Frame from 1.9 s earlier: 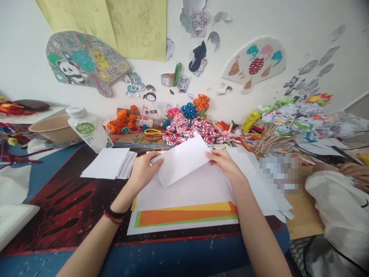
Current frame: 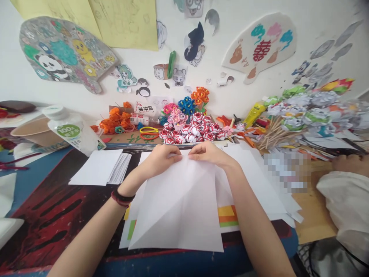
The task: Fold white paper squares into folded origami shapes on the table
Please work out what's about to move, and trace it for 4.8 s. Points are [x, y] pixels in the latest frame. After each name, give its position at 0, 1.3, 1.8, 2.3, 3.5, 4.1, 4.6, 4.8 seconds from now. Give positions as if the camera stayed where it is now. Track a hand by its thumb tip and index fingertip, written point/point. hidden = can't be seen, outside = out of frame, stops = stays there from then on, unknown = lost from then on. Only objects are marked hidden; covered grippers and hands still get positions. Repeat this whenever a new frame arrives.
white origami paper square: [180, 204] [183, 205] [182, 196] [185, 179] [184, 180] [186, 180] [184, 183] [182, 183]
left hand: [180, 157]/[180, 160] [186, 155]/[188, 160] [180, 151]/[180, 154] [169, 149]/[160, 152] [167, 161]/[157, 173] [162, 173]/[154, 188] [164, 192]/[153, 203] [160, 195]/[149, 205]
right hand: [190, 159]/[188, 158] [189, 157]/[187, 158] [189, 152]/[188, 154] [192, 146]/[193, 149] [189, 149]/[191, 153] stops

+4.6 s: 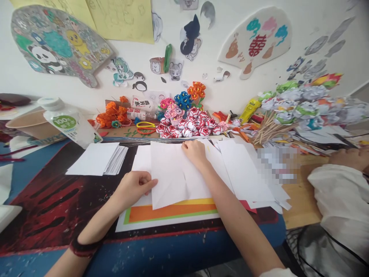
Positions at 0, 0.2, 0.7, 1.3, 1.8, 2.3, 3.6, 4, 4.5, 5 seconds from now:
white origami paper square: [179, 174] [177, 175] [171, 174] [169, 135] [163, 145] [160, 147] [160, 152] stops
left hand: [159, 181]/[148, 191] [155, 184]/[144, 194] [145, 182]/[134, 192] [159, 147]/[155, 147] [167, 153]/[160, 134] [157, 145]/[157, 139] [158, 150]/[155, 146] stops
right hand: [185, 144]/[186, 148] [185, 144]/[186, 148] [184, 143]/[186, 148] [179, 140]/[175, 136] [169, 150]/[164, 148] [169, 144]/[168, 142] [173, 147]/[173, 152] [173, 148]/[172, 154] [173, 148]/[172, 154] [171, 151]/[169, 155]

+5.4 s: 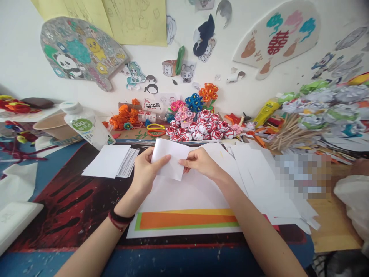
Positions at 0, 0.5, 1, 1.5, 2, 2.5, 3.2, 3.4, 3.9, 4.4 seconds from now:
white origami paper square: [171, 158] [172, 158] [172, 161] [174, 162] [175, 163] [173, 166] [173, 169] [175, 167] [176, 163] [180, 154]
left hand: [171, 156]/[166, 151] [171, 156]/[166, 151] [174, 158]/[170, 157] [167, 155]/[166, 159] [159, 150]/[159, 152] [164, 155]/[161, 164] [161, 151]/[155, 163] [163, 153]/[156, 166] [165, 157]/[153, 169] [166, 158]/[161, 165]
right hand: [179, 162]/[179, 166] [179, 163]/[179, 166] [180, 164]/[185, 169] [181, 164]/[189, 168] [183, 166]/[192, 168] [180, 170]/[188, 171] [181, 173]/[188, 175] [182, 171]/[190, 173] [184, 164]/[192, 167] [186, 157]/[192, 162]

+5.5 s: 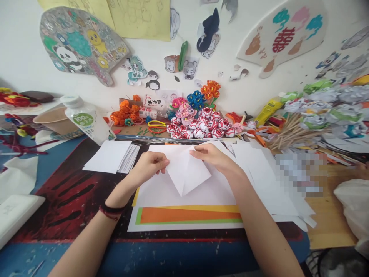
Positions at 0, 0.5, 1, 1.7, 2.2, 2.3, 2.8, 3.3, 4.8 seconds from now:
white origami paper square: [186, 169] [186, 178] [185, 185] [182, 174] [180, 185] [170, 174] [173, 163] [182, 155] [185, 166]
left hand: [171, 161]/[165, 170] [176, 159]/[176, 162] [179, 164]/[178, 167] [175, 155]/[171, 162] [175, 160]/[171, 165] [165, 153]/[161, 158] [160, 145]/[159, 152] [163, 154]/[169, 141] [170, 165]/[177, 164]
right hand: [191, 153]/[186, 154] [186, 161]/[188, 163] [181, 161]/[181, 165] [188, 156]/[187, 157] [185, 164]/[185, 166] [191, 160]/[191, 163] [187, 153]/[186, 157] [193, 147]/[192, 149] [191, 152]/[191, 155]

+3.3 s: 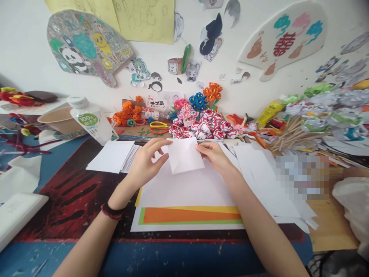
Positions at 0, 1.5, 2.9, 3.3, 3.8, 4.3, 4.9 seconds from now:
white origami paper square: [185, 155] [188, 166] [179, 162] [174, 153] [177, 147] [184, 178] [184, 175]
left hand: [167, 154]/[172, 142] [173, 166]/[180, 165] [166, 159]/[178, 152] [180, 163]/[181, 147] [179, 162]/[180, 151] [178, 157]/[178, 160] [174, 157]/[173, 162]
right hand: [196, 148]/[195, 150] [194, 152]/[193, 156] [185, 158]/[181, 160] [186, 156]/[182, 155] [186, 161]/[182, 152] [188, 153]/[186, 151] [188, 158]/[187, 158]

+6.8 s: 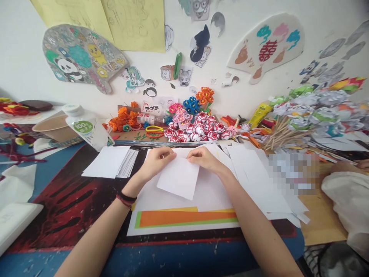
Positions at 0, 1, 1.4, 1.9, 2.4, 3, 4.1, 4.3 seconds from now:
white origami paper square: [179, 176] [171, 172] [176, 157] [189, 157] [182, 158] [185, 180] [183, 184] [184, 185]
left hand: [174, 153]/[171, 160] [166, 148]/[163, 155] [162, 144]/[162, 150] [180, 163]/[186, 151] [168, 148]/[169, 147] [178, 161]/[179, 160] [179, 163]/[180, 166] [178, 162]/[180, 165]
right hand: [189, 160]/[189, 162] [192, 159]/[195, 165] [190, 151]/[187, 154] [195, 145]/[203, 152] [190, 151]/[192, 150] [183, 163]/[182, 168] stops

